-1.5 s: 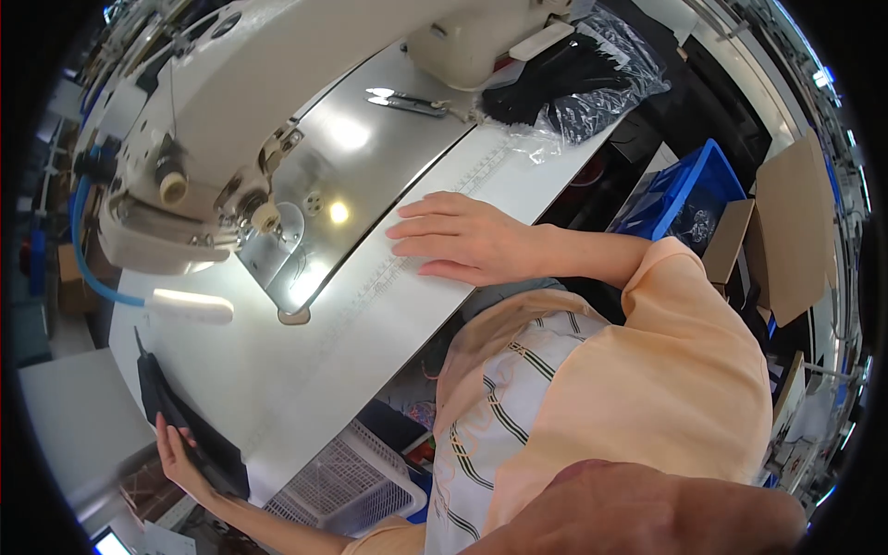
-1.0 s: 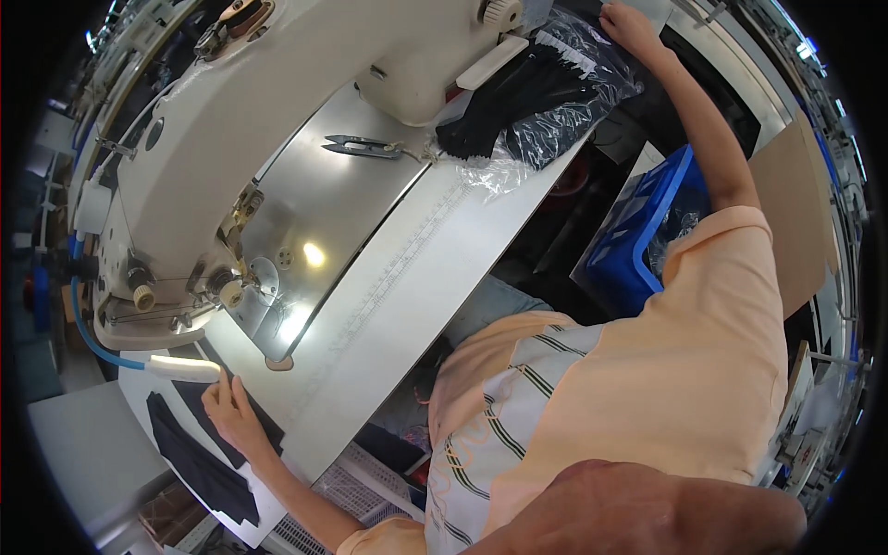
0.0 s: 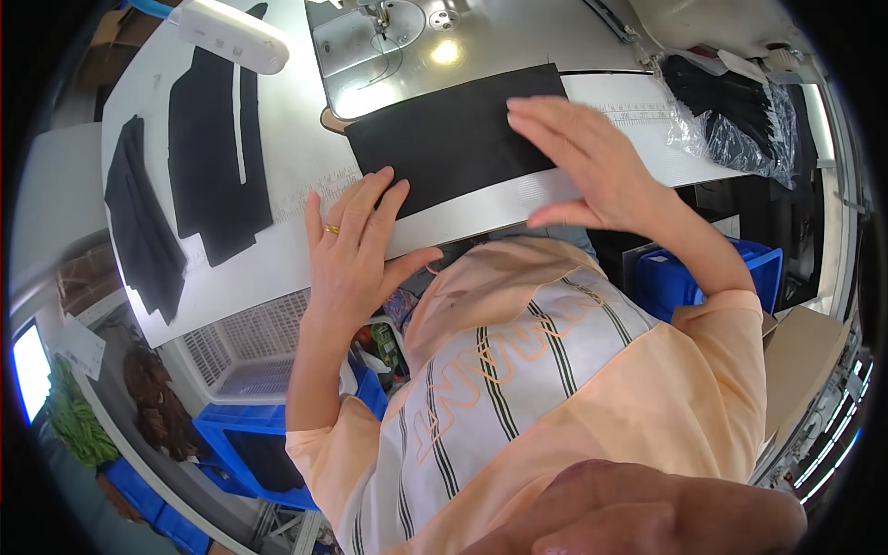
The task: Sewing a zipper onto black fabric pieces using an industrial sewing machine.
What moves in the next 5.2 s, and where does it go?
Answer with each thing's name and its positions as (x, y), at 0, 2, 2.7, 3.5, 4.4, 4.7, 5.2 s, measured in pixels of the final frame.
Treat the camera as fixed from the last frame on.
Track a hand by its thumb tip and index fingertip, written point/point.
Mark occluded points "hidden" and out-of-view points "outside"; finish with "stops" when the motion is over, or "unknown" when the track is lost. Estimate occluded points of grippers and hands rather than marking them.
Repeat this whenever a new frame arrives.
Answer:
black rectangular fabric piece: (458, 136) (458, 178) (471, 166) (461, 156) (467, 158) (482, 171) (477, 149)
black zipper: hidden hidden (605, 199) (533, 227) (652, 214) (463, 144) (452, 138)
left hand: (416, 240)/(397, 188) (401, 157)/(390, 119) (425, 156)/(415, 115) (422, 151)/(417, 109) (421, 150)/(408, 109) (415, 129)/(405, 93) (410, 132)/(406, 90)
right hand: (537, 185)/(519, 125) (738, 111)/(737, 96) (622, 156)/(611, 131) (544, 211)/(511, 202) (633, 184)/(632, 149) (453, 117)/(418, 100) (445, 110)/(429, 97)

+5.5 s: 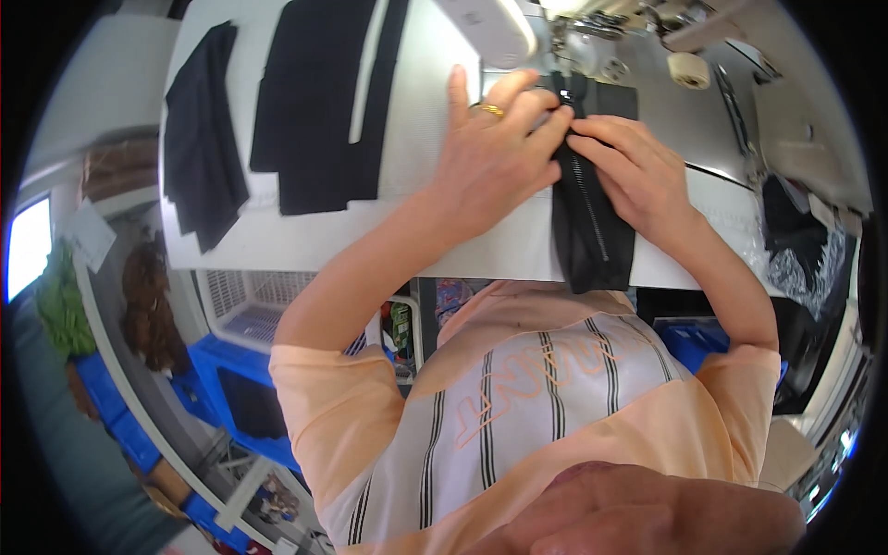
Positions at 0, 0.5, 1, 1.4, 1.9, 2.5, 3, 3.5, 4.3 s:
black zipper: (583, 187) (568, 179) (552, 184) (552, 183) (551, 189) (570, 188) (568, 180) stops
left hand: (538, 160)/(563, 116) (514, 132)/(548, 108) (520, 134)/(550, 113) (532, 133)/(543, 105) (530, 118)/(541, 104) (537, 119)/(544, 100) (550, 154)/(546, 95) (552, 190)/(553, 102) (426, 158)/(405, 103)
right hand: (596, 160)/(579, 135) (570, 182)/(572, 144) (569, 158)/(573, 114) (568, 159)/(571, 114) (571, 159)/(572, 119) (573, 294)/(573, 281) (574, 289)/(568, 274) (571, 130)/(570, 99) (569, 162)/(573, 122)

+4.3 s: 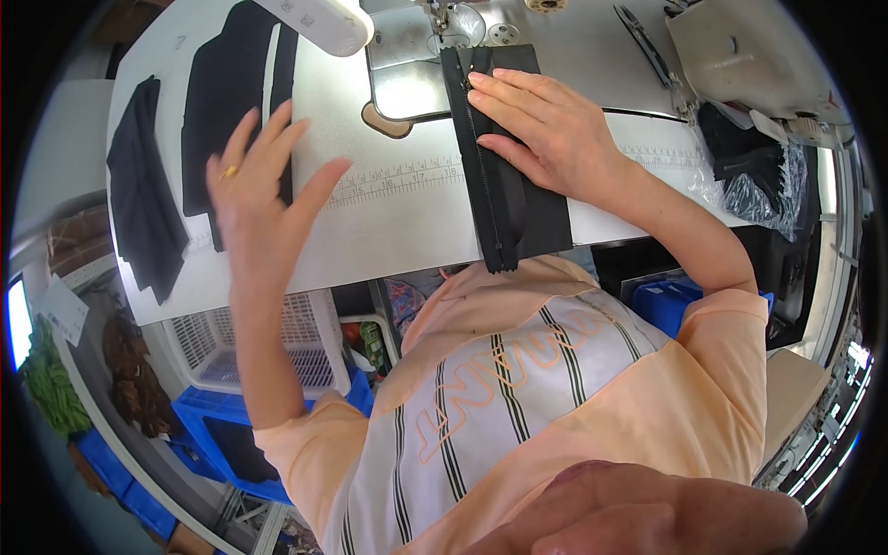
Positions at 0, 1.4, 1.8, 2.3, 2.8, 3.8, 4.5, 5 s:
black fabric panel with slot: (229, 97) (421, 200) (435, 179) (257, 183) (425, 211) (427, 177) (424, 173) (427, 184)
black rectangular fabric piece: (524, 178) (593, 186) (593, 184) (593, 182) (593, 182) (594, 181) (546, 205) (550, 208)
black zipper: (481, 160) (567, 161) (568, 162) (569, 163) (568, 161) (567, 162) (480, 156) (487, 159)
left hand: (337, 170)/(307, 121) (456, 293)/(463, 270) (469, 266)/(480, 239) (314, 274)/(315, 221) (453, 303)/(467, 277) (449, 268)/(470, 227) (451, 300)/(478, 247) (459, 289)/(479, 251)
right hand: (482, 139)/(475, 98) (579, 139)/(580, 103) unknown

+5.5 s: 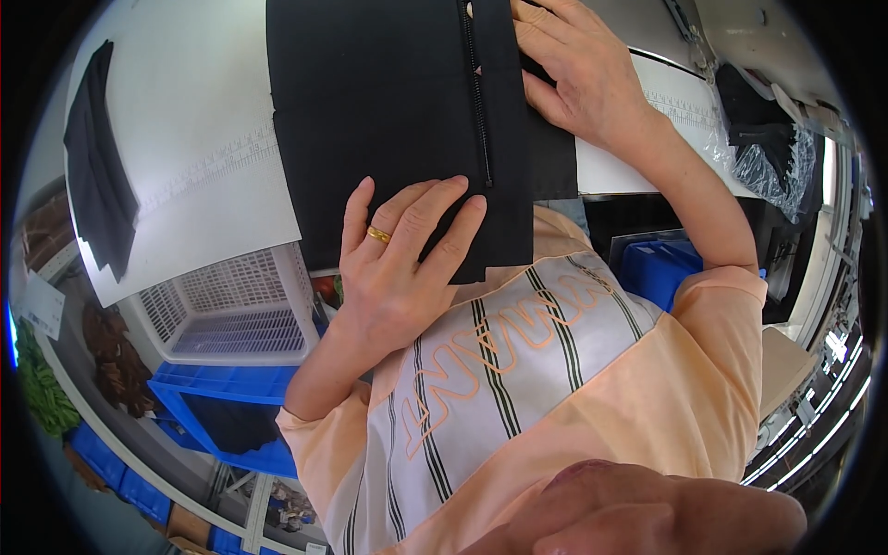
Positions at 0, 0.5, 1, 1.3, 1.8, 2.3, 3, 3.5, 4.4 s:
black fabric panel with slot: (402, 118) (402, 117) (401, 116) (400, 111) (398, 104) (400, 95) (414, 112) stops
right hand: (518, 73)/(484, 12) (518, 73)/(489, 14) (518, 75)/(492, 18) (517, 77)/(490, 17) (507, 71)/(502, 33) (506, 77)/(503, 39) (505, 77)/(494, 33) (508, 77)/(492, 29) (504, 79)/(491, 26)

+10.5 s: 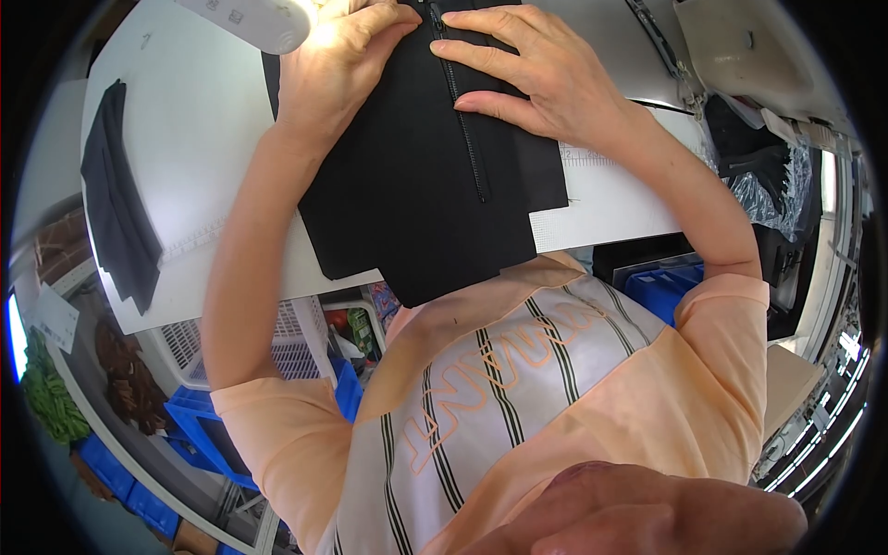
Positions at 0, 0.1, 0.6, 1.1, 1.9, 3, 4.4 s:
left hand: (401, 19)/(397, 10) (388, 18)/(376, 5) (396, 4)/(391, 2) outside/(368, 3) (442, 83)/(427, 36) (452, 106)/(423, 42) (446, 99)/(437, 45)
right hand: (464, 105)/(446, 42) (460, 107)/(442, 44) (466, 102)/(446, 43) (469, 101)/(448, 41) (474, 76)/(469, 13) (478, 68)/(463, 11) (475, 59)/(464, 3)

